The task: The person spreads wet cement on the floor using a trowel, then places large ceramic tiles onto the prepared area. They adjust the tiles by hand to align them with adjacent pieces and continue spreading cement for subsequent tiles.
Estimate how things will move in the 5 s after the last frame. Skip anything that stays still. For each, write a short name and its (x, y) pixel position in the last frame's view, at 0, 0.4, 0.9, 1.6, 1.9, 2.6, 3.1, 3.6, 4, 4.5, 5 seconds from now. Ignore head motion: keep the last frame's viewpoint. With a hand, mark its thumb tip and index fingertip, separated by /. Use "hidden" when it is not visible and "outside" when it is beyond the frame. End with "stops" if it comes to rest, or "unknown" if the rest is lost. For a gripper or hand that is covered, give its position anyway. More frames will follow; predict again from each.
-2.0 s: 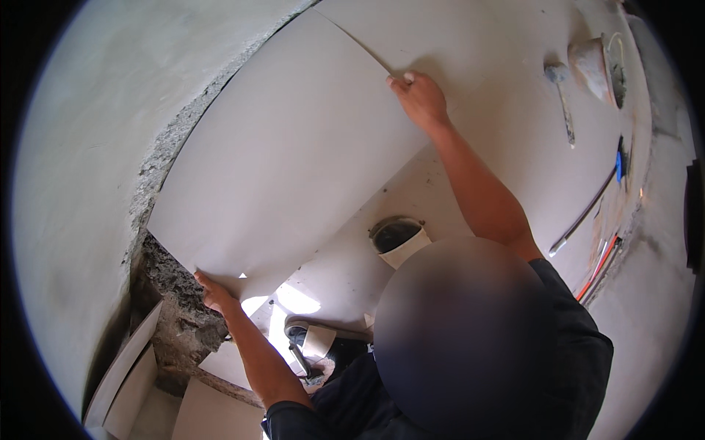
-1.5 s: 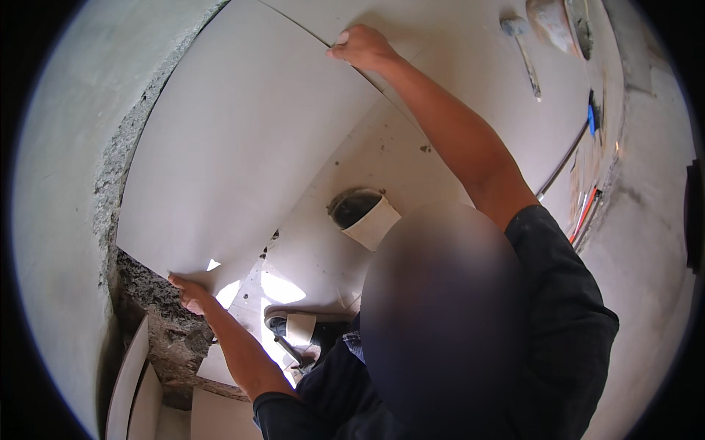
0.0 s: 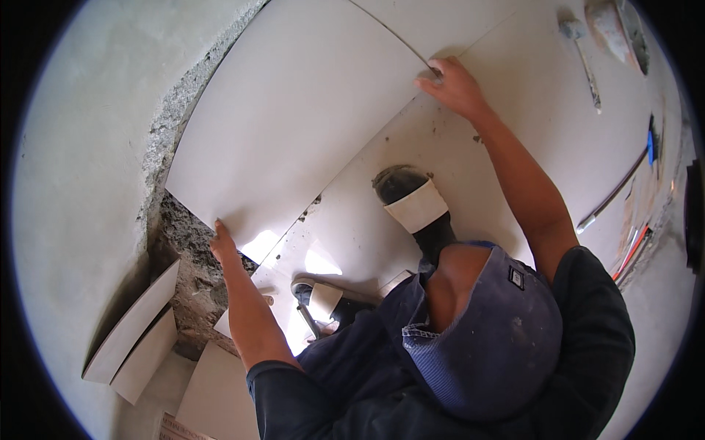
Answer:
large beige ceramic tile: (289, 123) (288, 124) (305, 133) (307, 163) (294, 144) (289, 137) stops
metal hatchet with dark handle: (312, 324) (312, 324) (312, 324) (312, 324) (312, 324) (320, 330) (322, 327) (324, 320) (337, 340) (360, 79) (302, 9)
left hand: (216, 219)/(222, 234) (215, 225)/(219, 236) (224, 236)/(229, 249) (214, 324)/(211, 328) (310, 337)/(295, 335) (324, 319)/(318, 315) (321, 330)/(316, 341) (316, 318)/(329, 319) (318, 333)/(331, 328) (374, 143)/(390, 135) (384, 170)/(387, 179)
right hand: (418, 82)/(433, 67) (414, 64)/(437, 74) (424, 98)/(448, 104) (443, 93)/(456, 93) (436, 87)/(450, 83) (482, 78)/(500, 70) (475, 90)/(491, 81) (480, 113)/(495, 100) (377, 178)/(390, 154) (346, 101)/(362, 112) (300, 18)/(304, 5)

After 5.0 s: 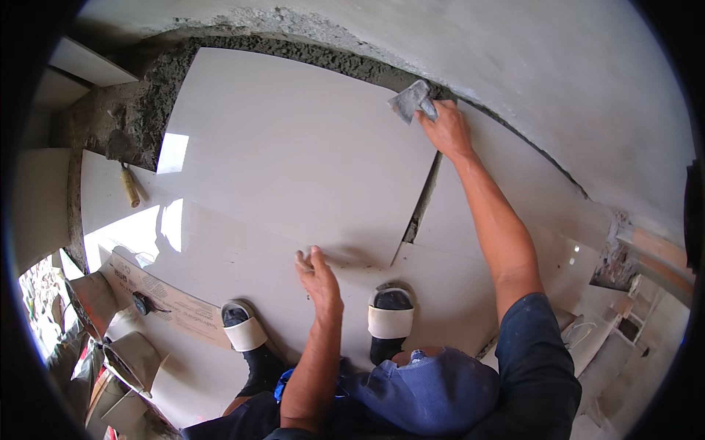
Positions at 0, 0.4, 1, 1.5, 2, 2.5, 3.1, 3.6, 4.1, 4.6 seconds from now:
large beige ceramic tile: (295, 148) (295, 145) (286, 168) (227, 234) (227, 253) (225, 254) (231, 260) stops
metal hatchet with dark handle: (427, 112) (430, 102) (433, 115) (344, 199) (310, 204) (356, 167) (430, 128) (438, 100) (404, 122) (407, 99)
left hand: (313, 248)/(303, 251) (310, 239)/(319, 246) (258, 249)/(280, 255) (217, 314)/(228, 311) (214, 325)/(227, 322) (211, 327)/(227, 329) stops
right hand: (418, 113)/(430, 110) (418, 107)/(433, 106) (414, 122)/(432, 130) (332, 202)/(351, 203) (301, 210)/(325, 207) (340, 183)/(360, 180) (428, 139)/(453, 134) (429, 116)/(458, 119) (402, 124)/(433, 116) (398, 118)/(431, 116)

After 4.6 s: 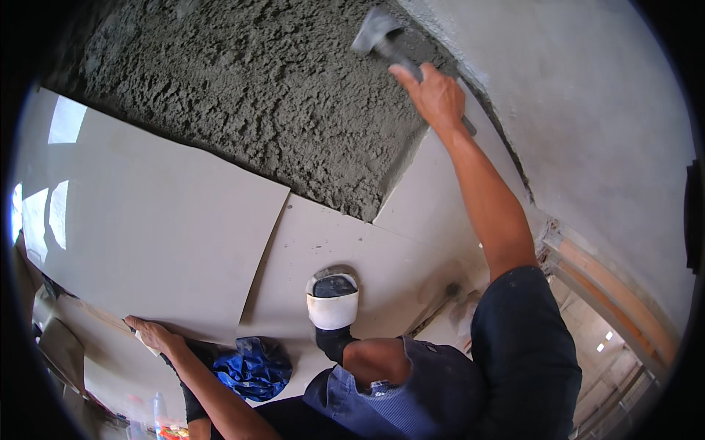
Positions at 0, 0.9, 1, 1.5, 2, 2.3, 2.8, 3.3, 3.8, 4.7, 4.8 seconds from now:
large beige ceramic tile: (143, 218) (141, 218) (142, 219) (134, 223) (131, 227) (127, 229) (127, 228) (128, 224) (135, 216) (138, 198) (138, 197)
metal hatchet with dark handle: (399, 57) (424, 62) (428, 77) (435, 68) (439, 108) (440, 106) (453, 95) (439, 80) (413, 53) (430, 229) (430, 229)
left hand: (125, 316)/(143, 317) (125, 315)/(142, 314) (124, 315)/(141, 314) (123, 314)/(140, 312) (121, 314)/(140, 314) (120, 314)/(136, 316) (119, 315)/(133, 316) (120, 313)/(136, 311) (125, 313)/(138, 308) (132, 302)/(144, 295) (132, 301)/(145, 295)
right hand: (391, 74)/(423, 83) (421, 79)/(442, 85) (426, 83)/(445, 92) (436, 79)/(450, 89) (436, 120)/(458, 124) (444, 116)/(463, 117) (450, 108)/(462, 119) (438, 92)/(453, 104) (409, 62)/(431, 77) (420, 244)/(428, 243) (420, 243)/(429, 242)

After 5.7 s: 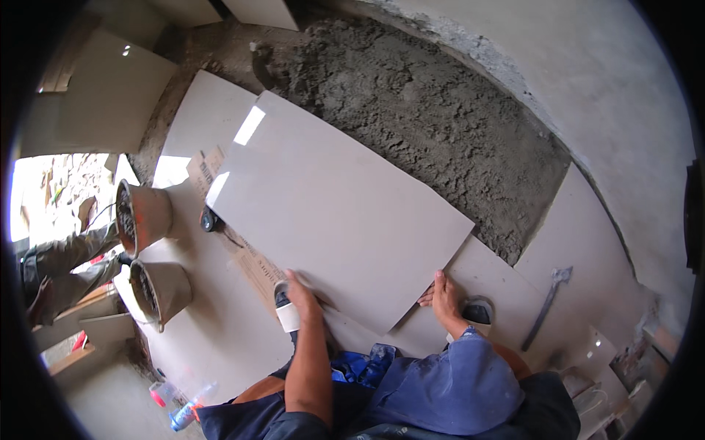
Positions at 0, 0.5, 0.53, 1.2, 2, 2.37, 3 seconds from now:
large beige ceramic tile: (336, 214) (357, 215) (361, 213) (477, 162) (477, 155) (472, 155) (457, 156)
left hand: (286, 272)/(294, 273) (251, 237)/(259, 226) (254, 237)/(261, 227) (369, 160)/(370, 155) (371, 143)/(372, 144) (375, 147)/(379, 171) (338, 132)/(321, 130)
right hand: (440, 271)/(429, 283) (461, 262)/(451, 275) (467, 262)/(458, 275) (551, 207)/(536, 228) (551, 194)/(535, 209) (549, 191)/(540, 213) (544, 203)/(543, 222)

